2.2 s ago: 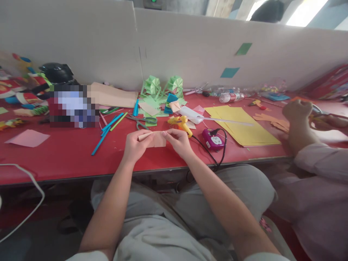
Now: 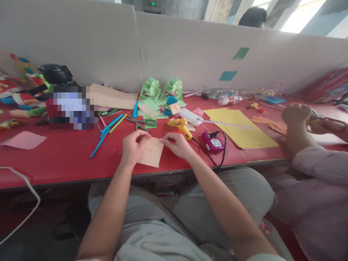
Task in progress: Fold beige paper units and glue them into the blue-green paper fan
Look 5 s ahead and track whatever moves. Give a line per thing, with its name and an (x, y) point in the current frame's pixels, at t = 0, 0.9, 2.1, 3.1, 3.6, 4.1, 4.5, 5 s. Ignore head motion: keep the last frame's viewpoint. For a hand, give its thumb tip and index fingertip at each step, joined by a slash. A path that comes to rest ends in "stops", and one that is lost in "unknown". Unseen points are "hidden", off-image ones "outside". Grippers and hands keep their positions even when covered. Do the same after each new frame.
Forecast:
beige origami paper: (151, 152) (156, 143) (158, 147) (160, 137) (157, 138) (160, 145) (156, 140) (155, 137)
left hand: (150, 135)/(150, 138) (153, 136)/(153, 136) (154, 138)/(155, 138) (160, 142)/(155, 142) (154, 138)/(153, 139) (157, 142)/(157, 142) (153, 138)/(152, 140) (155, 135)/(151, 130)
right hand: (159, 139)/(164, 145) (156, 153)/(154, 147) (159, 136)/(159, 138) (166, 129)/(167, 132) (162, 132)/(163, 134) (159, 136)/(160, 139) (160, 134)/(159, 138) (158, 138)/(156, 135)

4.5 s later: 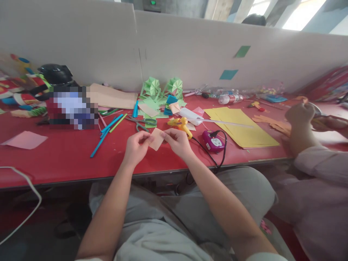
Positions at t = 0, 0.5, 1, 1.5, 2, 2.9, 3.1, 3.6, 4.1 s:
beige origami paper: (156, 139) (155, 137) (157, 135) (154, 138) (151, 142) (156, 146) stops
left hand: (153, 137)/(152, 139) (155, 135)/(151, 130) (160, 139)/(160, 131) (156, 136)/(154, 133) (153, 138)/(149, 131) (156, 146)/(155, 137) (155, 142)/(155, 138) (155, 140)/(153, 137) (154, 139)/(149, 138)
right hand: (160, 133)/(160, 137) (158, 137)/(156, 135) (159, 136)/(157, 135) (162, 133)/(162, 129) (158, 137)/(157, 131) (165, 132)/(165, 130) (164, 133)/(164, 132) (165, 132)/(163, 135) (161, 137)/(161, 131)

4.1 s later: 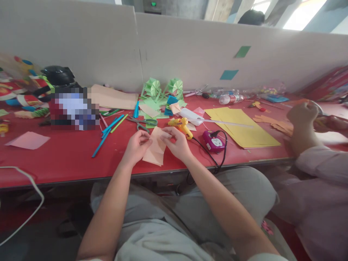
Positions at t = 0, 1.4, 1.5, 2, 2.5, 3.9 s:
beige origami paper: (156, 146) (157, 139) (157, 139) (159, 146) (160, 138) (160, 138)
left hand: (154, 139)/(150, 138) (148, 132)/(148, 128) (149, 133)/(150, 128) (156, 136)/(157, 137) (155, 144)/(158, 136) (157, 137)/(158, 140)
right hand: (161, 137)/(162, 131) (159, 138)/(159, 136) (162, 136)/(160, 135) (167, 142)/(158, 143) (159, 134)/(169, 126) (158, 136)/(158, 137)

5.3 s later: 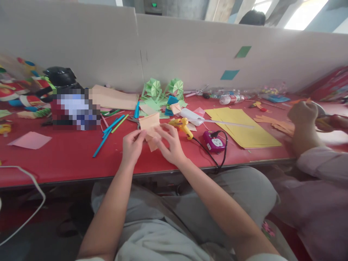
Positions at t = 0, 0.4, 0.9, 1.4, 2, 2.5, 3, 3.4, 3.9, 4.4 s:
beige origami paper: (151, 131) (154, 133) (152, 133) (152, 136) (151, 137) (151, 136) (150, 136) (158, 138) (157, 141) (158, 142)
left hand: (147, 131)/(148, 134) (148, 131)/(149, 134) (147, 130)/(147, 134) (150, 133)/(148, 139) (154, 136)/(151, 133) (148, 132)/(149, 130) (152, 136)/(149, 128) (151, 132)/(152, 131) (153, 136)/(152, 133) (156, 138)/(153, 135)
right hand: (156, 138)/(154, 129) (159, 133)/(163, 140) (159, 135)/(162, 141) (158, 136)/(161, 143) (157, 138)/(158, 143) (160, 136)/(159, 142) (166, 132)/(164, 132) (163, 133)/(163, 131) (161, 136)/(160, 136) (164, 133)/(164, 132)

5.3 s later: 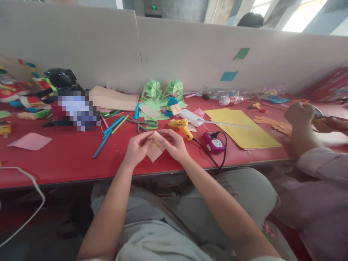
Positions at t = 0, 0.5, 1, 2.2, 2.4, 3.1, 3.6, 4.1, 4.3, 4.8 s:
left hand: (155, 138)/(155, 132) (159, 140)/(158, 138) (160, 142)/(159, 137) (154, 137)/(154, 137) (154, 137)/(154, 137) (154, 138)/(154, 138) (156, 138)/(154, 138) (155, 138)/(154, 138) (154, 138)/(154, 136) (153, 137)/(153, 135)
right hand: (159, 138)/(158, 134) (160, 137)/(162, 138) (161, 135)/(162, 139) (153, 147)/(155, 141) (155, 143)/(156, 142) (159, 140)/(156, 141) (159, 138)/(160, 138) (161, 134)/(164, 132) (162, 133)/(163, 134) (162, 132)/(162, 134)

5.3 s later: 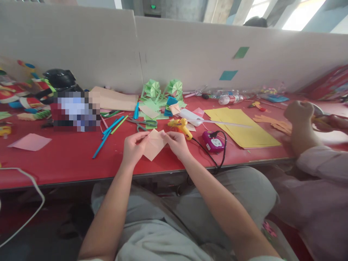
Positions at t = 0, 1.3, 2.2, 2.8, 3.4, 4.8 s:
beige origami paper: (154, 144) (155, 136) (155, 134) (159, 138) (159, 143) (157, 139)
left hand: (150, 136)/(151, 134) (146, 131)/(148, 130) (149, 135)/(153, 129) (154, 139)/(158, 133) (155, 139)/(158, 134) (154, 136)/(152, 134)
right hand: (162, 132)/(163, 142) (163, 133)/(165, 138) (170, 126)/(163, 134) (169, 129)/(167, 134) (166, 130)/(166, 131) (163, 132)/(163, 136)

